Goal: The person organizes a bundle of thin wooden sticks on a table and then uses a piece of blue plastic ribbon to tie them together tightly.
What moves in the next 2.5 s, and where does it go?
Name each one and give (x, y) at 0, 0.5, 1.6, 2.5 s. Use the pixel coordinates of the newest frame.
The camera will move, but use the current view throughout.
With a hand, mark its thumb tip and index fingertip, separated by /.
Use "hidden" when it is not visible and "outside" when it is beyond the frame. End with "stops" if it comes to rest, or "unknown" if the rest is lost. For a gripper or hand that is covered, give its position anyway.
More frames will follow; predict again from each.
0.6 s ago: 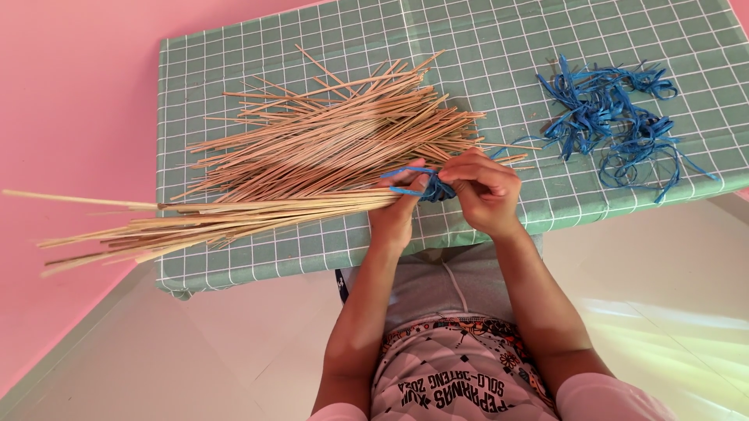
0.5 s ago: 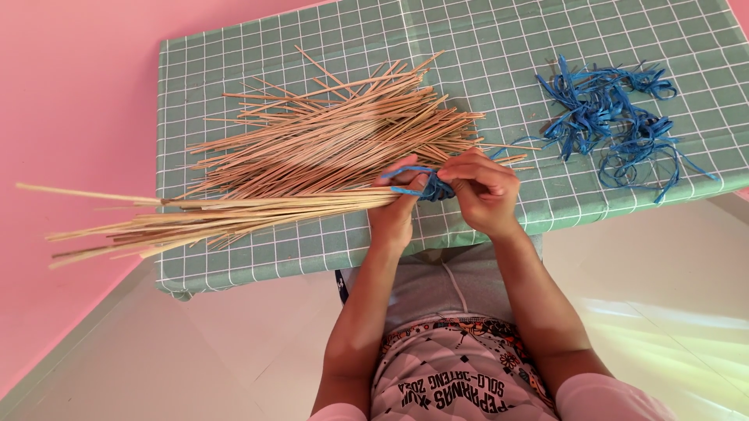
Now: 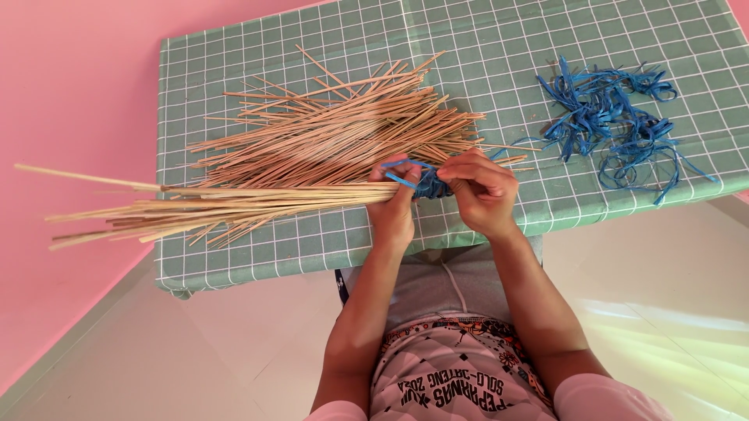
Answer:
bundle of thin wooden sticks: (252, 203) (263, 198) (273, 199) (270, 192)
left hand: (419, 167)/(403, 155) (424, 168)/(417, 159) (423, 169)/(410, 155) (416, 168)/(406, 160)

